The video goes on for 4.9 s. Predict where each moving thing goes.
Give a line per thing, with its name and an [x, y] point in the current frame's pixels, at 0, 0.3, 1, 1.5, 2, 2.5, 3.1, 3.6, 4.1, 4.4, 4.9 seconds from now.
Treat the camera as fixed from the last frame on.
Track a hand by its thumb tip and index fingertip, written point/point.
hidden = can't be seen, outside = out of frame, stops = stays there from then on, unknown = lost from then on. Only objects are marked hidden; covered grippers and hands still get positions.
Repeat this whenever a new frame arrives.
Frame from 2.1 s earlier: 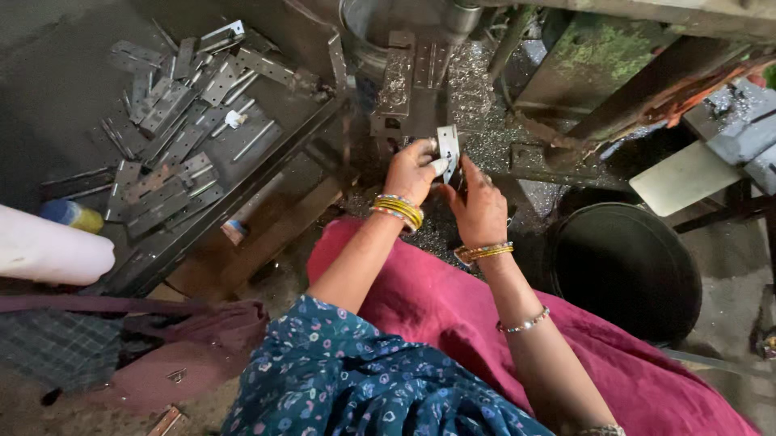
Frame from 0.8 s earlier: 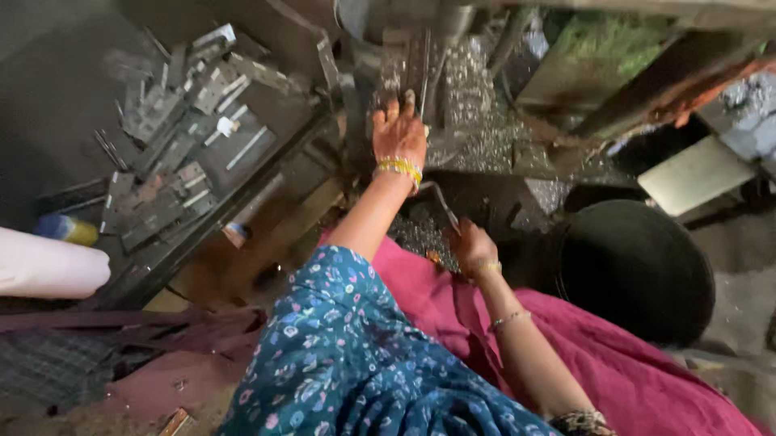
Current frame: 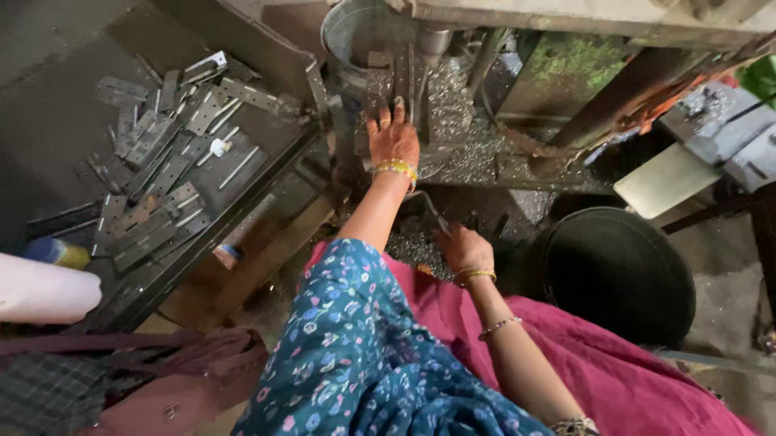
left hand: [410, 126]/[405, 117] [405, 129]/[402, 122] [401, 123]/[400, 108] [400, 124]/[400, 107] [402, 111]/[400, 94] [397, 167]/[401, 154] [415, 154]/[396, 134] [404, 139]/[398, 132] [401, 133]/[396, 127] [403, 129]/[398, 121] [400, 117]/[396, 100]
right hand: [437, 231]/[454, 236] [440, 228]/[456, 234] [436, 234]/[453, 242] [434, 244]/[439, 244] [430, 244]/[444, 249] [433, 225]/[446, 225] [429, 220]/[451, 220] [435, 230]/[450, 236] [434, 235]/[448, 240] [434, 238]/[449, 246] [433, 241]/[447, 247]

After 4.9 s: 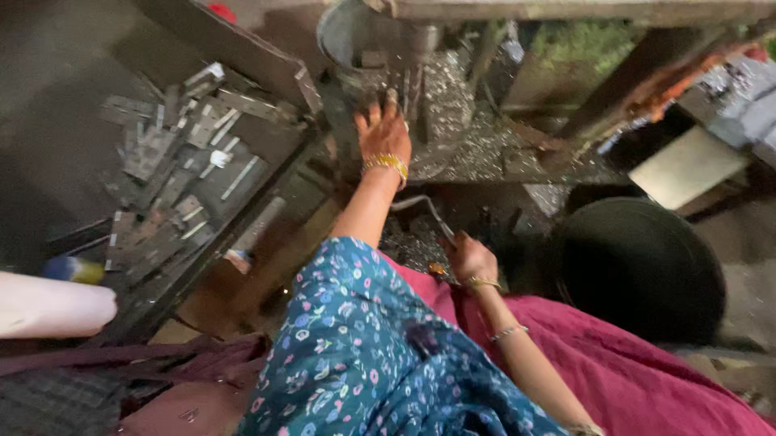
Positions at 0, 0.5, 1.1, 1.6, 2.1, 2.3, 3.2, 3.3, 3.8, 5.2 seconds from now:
bent metal press lever: [436, 217] [437, 219] [448, 198] [449, 198] [450, 200] [448, 203] [444, 207] [438, 217] [437, 216] [437, 203]
steel hinge with holes: hidden hidden hidden hidden [251, 165] [258, 157] [404, 89] [402, 86] [402, 79] hidden
left hand: [402, 117]/[398, 100] [410, 109]/[404, 95] [266, 175]/[238, 166] [268, 181]/[227, 144] [260, 168]/[223, 142] [250, 158]/[248, 143] [405, 128]/[400, 116] [413, 132]/[401, 119] [411, 124]/[400, 109] [415, 167]/[402, 144]
right hand: [442, 241]/[457, 247] [446, 249]/[460, 252] [457, 227]/[478, 227] [459, 227]/[479, 227] [458, 228]/[479, 227] [456, 233]/[476, 231] [448, 233]/[468, 236] [445, 245]/[461, 249] [446, 244]/[460, 244] [451, 223]/[462, 221]

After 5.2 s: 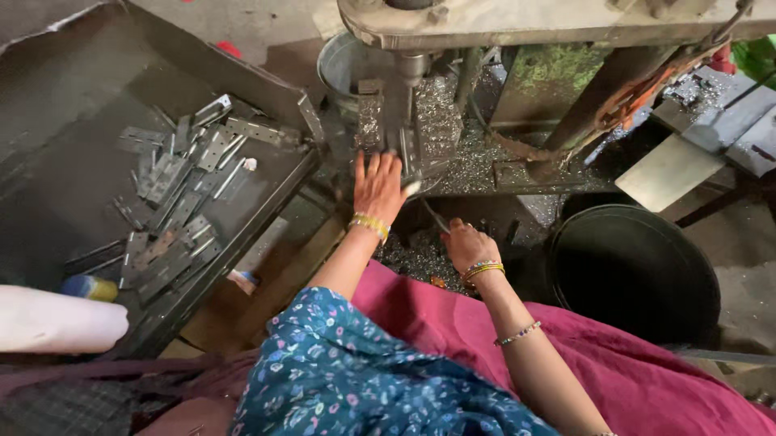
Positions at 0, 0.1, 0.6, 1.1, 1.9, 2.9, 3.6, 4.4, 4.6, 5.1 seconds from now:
bent metal press lever: [433, 214] [432, 212] [436, 214] [434, 229] [436, 222] [436, 225] [436, 226] [448, 209] [448, 211] [444, 214]
left hand: [410, 181]/[397, 160] [405, 186]/[396, 167] [417, 157]/[403, 153] [399, 149]/[396, 144] [405, 145]/[398, 137] [404, 130]/[394, 116] [401, 131]/[396, 118] [253, 174]/[242, 159] [277, 189]/[248, 170] [268, 182]/[252, 165]
right hand: [447, 233]/[458, 231] [445, 234]/[456, 232] [449, 234]/[458, 232] [441, 250]/[456, 256] [442, 245]/[464, 253] [444, 247]/[463, 252] [443, 255]/[457, 260] [461, 239]/[484, 238] [460, 240]/[483, 239] [452, 240]/[474, 240]

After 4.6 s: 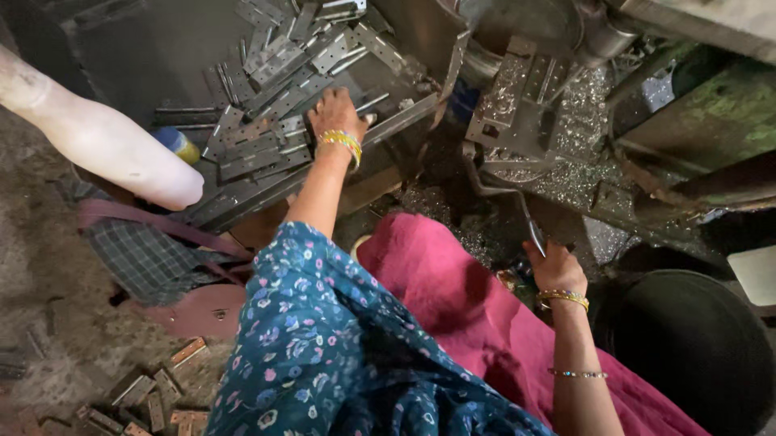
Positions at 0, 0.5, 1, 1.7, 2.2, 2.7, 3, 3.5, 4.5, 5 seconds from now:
bent metal press lever: [525, 210] [520, 211] [517, 210] [507, 219] [514, 212] [513, 211] [506, 219] [505, 225] [516, 209] [509, 218]
steel hinge with holes: hidden [373, 102] [527, 93] [530, 83] [531, 86] hidden hidden hidden hidden hidden
left hand: [372, 117]/[352, 87] [367, 107]/[359, 83] [518, 129]/[512, 131] [521, 134]/[514, 122] [518, 127]/[515, 118] [519, 116]/[515, 111] [521, 112]/[519, 103] [525, 104]/[526, 90] [526, 137]/[511, 136] [528, 128]/[514, 119]
right hand: [526, 244]/[546, 252] [518, 240]/[537, 249] [516, 242]/[533, 253] [506, 250]/[515, 262] [516, 240]/[528, 248] [514, 247]/[528, 255] [505, 246]/[516, 256] [499, 257]/[508, 267] [517, 234]/[531, 232] [504, 245]/[520, 249]

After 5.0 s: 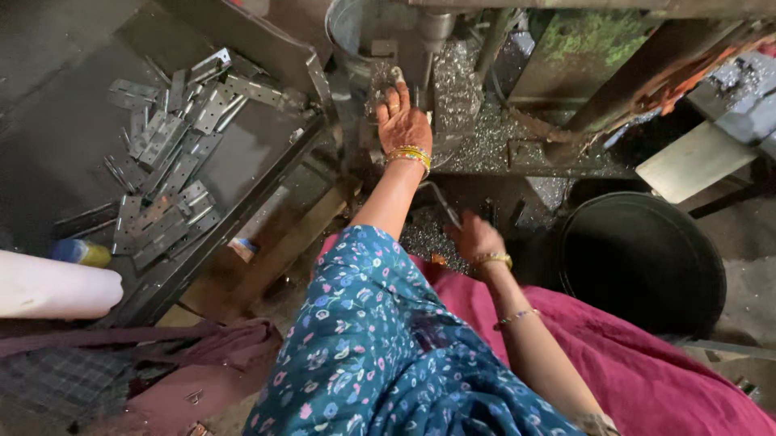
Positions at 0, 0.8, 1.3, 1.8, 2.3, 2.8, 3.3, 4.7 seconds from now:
steel hinge with holes: [210, 65] [210, 65] [210, 65] [210, 65] [210, 65] [210, 65] [210, 65] [267, 134]
left hand: [424, 115]/[410, 111] [421, 124]/[410, 116] [411, 103]/[408, 100] [408, 107]/[407, 98] [414, 100]/[407, 89] [414, 98]/[406, 83] [415, 106]/[408, 98] [251, 127]/[255, 129]
right hand: [446, 228]/[464, 226] [446, 225]/[468, 221] [450, 224]/[468, 232] [452, 221]/[470, 224] [448, 217]/[469, 220] [453, 213]/[470, 221] [453, 241]/[467, 232] [463, 221]/[484, 220]

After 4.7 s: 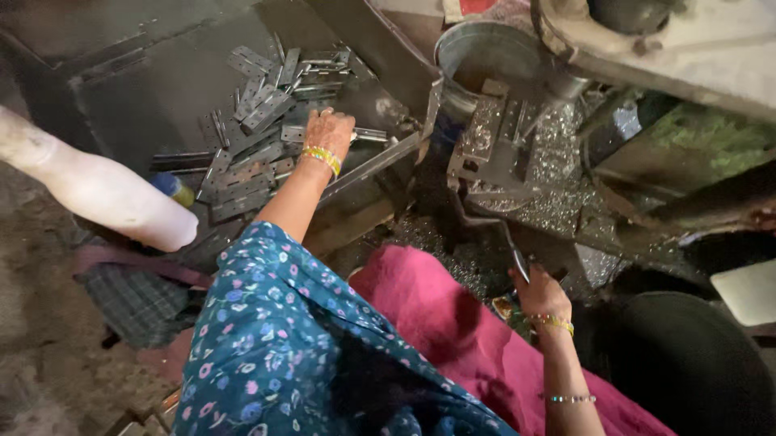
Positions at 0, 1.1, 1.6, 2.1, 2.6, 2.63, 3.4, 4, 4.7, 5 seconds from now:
bent metal press lever: [508, 239] [499, 248] [495, 249] [499, 245] [496, 249] [496, 251] [495, 250] [504, 237] [507, 233] [496, 248]
steel hinge with holes: [359, 133] [507, 123] [509, 121] [510, 117] [508, 114] [508, 119] hidden hidden hidden hidden
left hand: [347, 123]/[348, 126] [503, 168]/[492, 157] [504, 171]/[493, 155] [503, 158]/[497, 144] [498, 156]/[498, 146] [497, 155]/[498, 146] [506, 138]/[504, 123] [487, 196]/[492, 180] [502, 179]/[490, 159] [497, 167]/[490, 151]
right hand: [512, 271]/[532, 277] [499, 277]/[515, 286] [494, 279]/[505, 289] [498, 270]/[510, 283] [494, 275]/[506, 284] [496, 274]/[509, 284] [501, 278]/[513, 284] [506, 261]/[519, 257] [511, 256]/[525, 256] [492, 276]/[504, 283]

